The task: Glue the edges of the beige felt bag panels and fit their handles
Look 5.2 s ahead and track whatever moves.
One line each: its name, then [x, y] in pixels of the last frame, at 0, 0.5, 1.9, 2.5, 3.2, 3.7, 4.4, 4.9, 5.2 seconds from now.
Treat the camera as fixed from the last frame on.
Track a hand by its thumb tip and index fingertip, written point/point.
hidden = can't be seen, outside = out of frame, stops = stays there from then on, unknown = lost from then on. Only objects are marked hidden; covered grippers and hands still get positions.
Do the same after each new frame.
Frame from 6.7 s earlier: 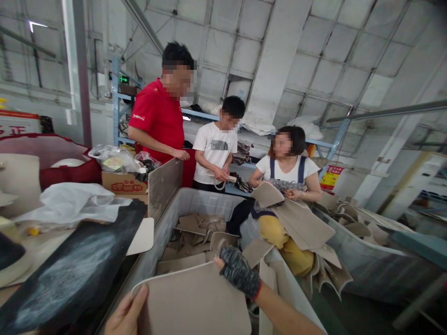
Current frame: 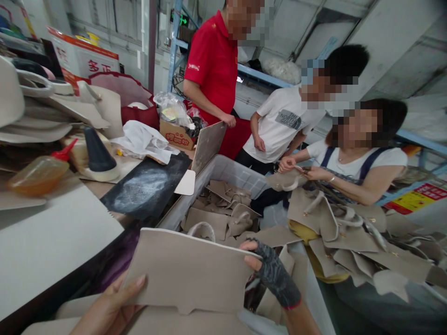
beige felt bag panel with handle: [190, 271] [186, 272] [190, 250] [189, 257] [189, 248] [189, 254] [183, 249] [191, 250] [197, 251]
left hand: [149, 275]/[154, 260] [154, 275]/[158, 261] [173, 239]/[168, 228] [172, 235]/[169, 240] [195, 249]/[190, 259] [188, 252]/[188, 262] [184, 244]/[184, 251] [182, 245]/[191, 237] [184, 240]/[190, 237]
right hand: [245, 257]/[241, 255] [215, 247]/[207, 242] [197, 246]/[194, 245] [195, 253]/[195, 258] [197, 247]/[197, 250] [195, 250]/[194, 255] [194, 259]/[191, 252] unknown

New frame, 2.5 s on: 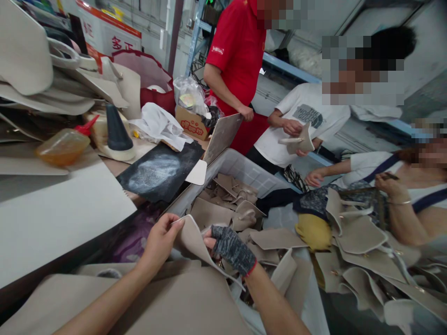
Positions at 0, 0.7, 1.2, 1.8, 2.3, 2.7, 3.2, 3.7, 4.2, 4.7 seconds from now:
beige felt bag panel with handle: [198, 245] [198, 235] [197, 242] [192, 236] [200, 238] [206, 240] [205, 239] [206, 244] [209, 243] [212, 246]
left hand: [184, 220]/[180, 225] [205, 238]/[198, 247] [197, 240]/[196, 249] [195, 232]/[193, 238] [192, 232]/[201, 226] [194, 228]/[199, 225] [191, 225]/[194, 228] [193, 230]/[199, 232] [193, 232]/[200, 232] [200, 236]/[208, 235]

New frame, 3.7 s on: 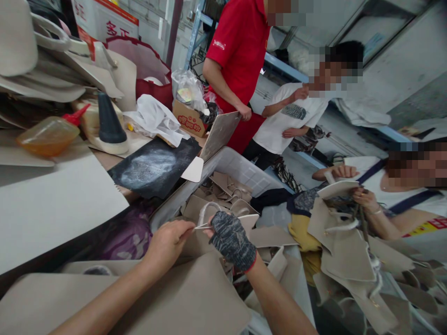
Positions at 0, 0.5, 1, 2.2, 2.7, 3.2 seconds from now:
beige felt bag panel with handle: [200, 242] [203, 241] [205, 244] [210, 247] [206, 249] [206, 249]
left hand: [187, 228]/[193, 230] [188, 230]/[194, 229] [195, 234]/[202, 233] [206, 233]/[214, 235] [203, 235]/[205, 237] [200, 240]/[204, 241]
right hand: [209, 226]/[211, 223] [217, 224]/[215, 225] [216, 230]/[215, 228] [219, 231]/[218, 230] [216, 235]/[213, 236] [217, 237]/[216, 238]

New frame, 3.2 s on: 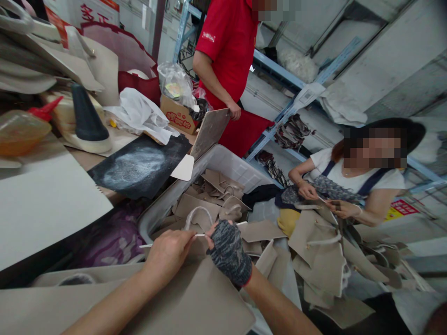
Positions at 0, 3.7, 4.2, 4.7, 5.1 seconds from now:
beige felt bag panel with handle: [198, 248] [178, 291] stops
beige felt bag panel with handle: [195, 209] hidden [200, 213] [211, 228] [232, 259]

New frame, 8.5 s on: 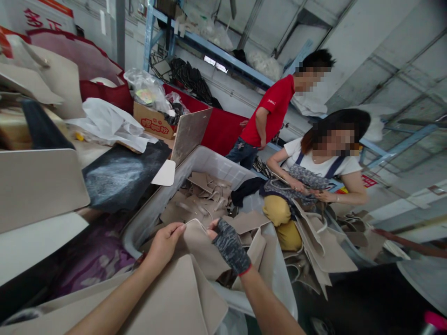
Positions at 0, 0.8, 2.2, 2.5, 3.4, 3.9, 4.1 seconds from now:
beige felt bag panel with handle: [203, 248] [199, 246] [216, 269] [216, 270] hidden hidden hidden
left hand: [186, 226]/[188, 232] [191, 227]/[190, 233] [214, 252]/[211, 257] [214, 253]/[212, 258] unknown
right hand: [209, 230]/[209, 231] [209, 237]/[205, 227] [224, 269]/[221, 254] [223, 273]/[222, 256] unknown

